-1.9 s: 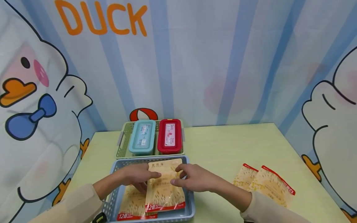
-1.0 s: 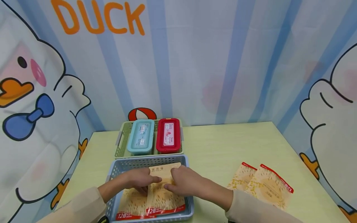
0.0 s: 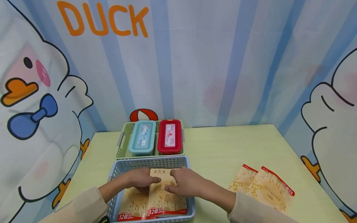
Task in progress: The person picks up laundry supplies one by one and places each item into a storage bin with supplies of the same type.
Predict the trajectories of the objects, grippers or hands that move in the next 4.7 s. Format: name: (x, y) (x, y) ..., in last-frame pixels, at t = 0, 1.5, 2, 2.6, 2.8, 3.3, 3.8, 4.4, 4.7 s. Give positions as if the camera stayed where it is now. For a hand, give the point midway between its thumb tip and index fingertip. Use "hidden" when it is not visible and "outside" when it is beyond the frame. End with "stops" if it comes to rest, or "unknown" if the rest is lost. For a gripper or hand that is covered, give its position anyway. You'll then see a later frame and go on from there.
left hand: (161, 176) (163, 149) (169, 134) (170, 128) (173, 126) (185, 134) (203, 152) (215, 175) (220, 181)
right hand: (168, 178) (181, 152) (190, 142) (202, 133) (206, 132) (212, 133) (217, 143) (224, 169) (227, 177)

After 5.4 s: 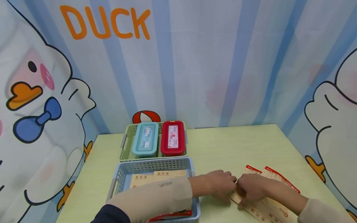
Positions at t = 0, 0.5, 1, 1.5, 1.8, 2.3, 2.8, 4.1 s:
beige pouch with red stripe: (248, 185) (247, 184) (248, 184) (248, 182) (246, 180) (239, 174) (234, 169) (227, 159)
left hand: (226, 191) (227, 190) (226, 188) (225, 181) (226, 177) (221, 166) (218, 162) (211, 147)
right hand: (237, 195) (236, 196) (239, 194) (238, 184) (237, 181) (236, 172) (241, 178) (235, 153)

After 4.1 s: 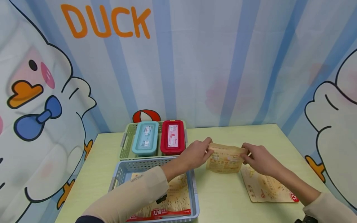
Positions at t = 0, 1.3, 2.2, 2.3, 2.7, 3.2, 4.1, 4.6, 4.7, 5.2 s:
beige pouch with red stripe: (225, 159) (218, 138) (210, 130) (210, 127) (210, 122) (206, 120) (190, 119) (178, 127) (175, 129) (163, 143)
left hand: (210, 147) (200, 128) (192, 117) (191, 118) (192, 117) (189, 115) (175, 116) (166, 124) (163, 126) (153, 140)
right hand: (235, 152) (233, 130) (224, 130) (224, 129) (223, 124) (220, 119) (206, 120) (195, 125) (191, 126) (181, 135)

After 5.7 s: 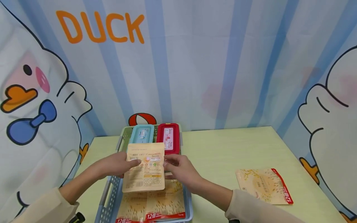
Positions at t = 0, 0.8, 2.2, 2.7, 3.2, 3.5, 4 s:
beige pouch with red stripe: (145, 167) (135, 190) (138, 198) (140, 201) stops
left hand: (144, 159) (134, 179) (137, 184) (141, 170) (150, 147) (158, 139) (172, 133)
right hand: (164, 157) (156, 178) (157, 184) (162, 174) (172, 156) (180, 143) (189, 136)

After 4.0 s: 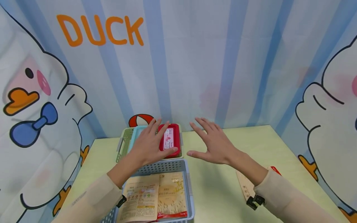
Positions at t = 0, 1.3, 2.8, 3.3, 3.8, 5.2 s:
beige pouch with red stripe: (247, 188) (247, 188) (261, 171) (255, 172) (246, 173) (233, 162)
left hand: (172, 133) (215, 156) (234, 177) (233, 178) (229, 177) (218, 152)
right hand: (189, 136) (219, 147) (246, 190) (248, 186) (244, 182) (238, 154)

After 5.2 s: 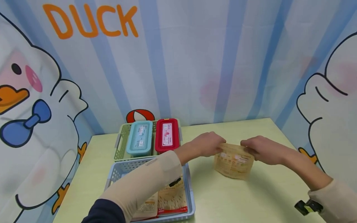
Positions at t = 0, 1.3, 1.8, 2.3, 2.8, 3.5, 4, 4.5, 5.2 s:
beige pouch with red stripe: (234, 161) (225, 129) (220, 126) (221, 117) (218, 115) (210, 112) (203, 110) (197, 108) (185, 122)
left hand: (218, 147) (208, 122) (203, 116) (199, 117) (198, 116) (192, 114) (186, 113) (181, 110) (172, 124)
right hand: (239, 150) (236, 128) (232, 123) (232, 117) (231, 116) (223, 109) (218, 108) (213, 108) (201, 120)

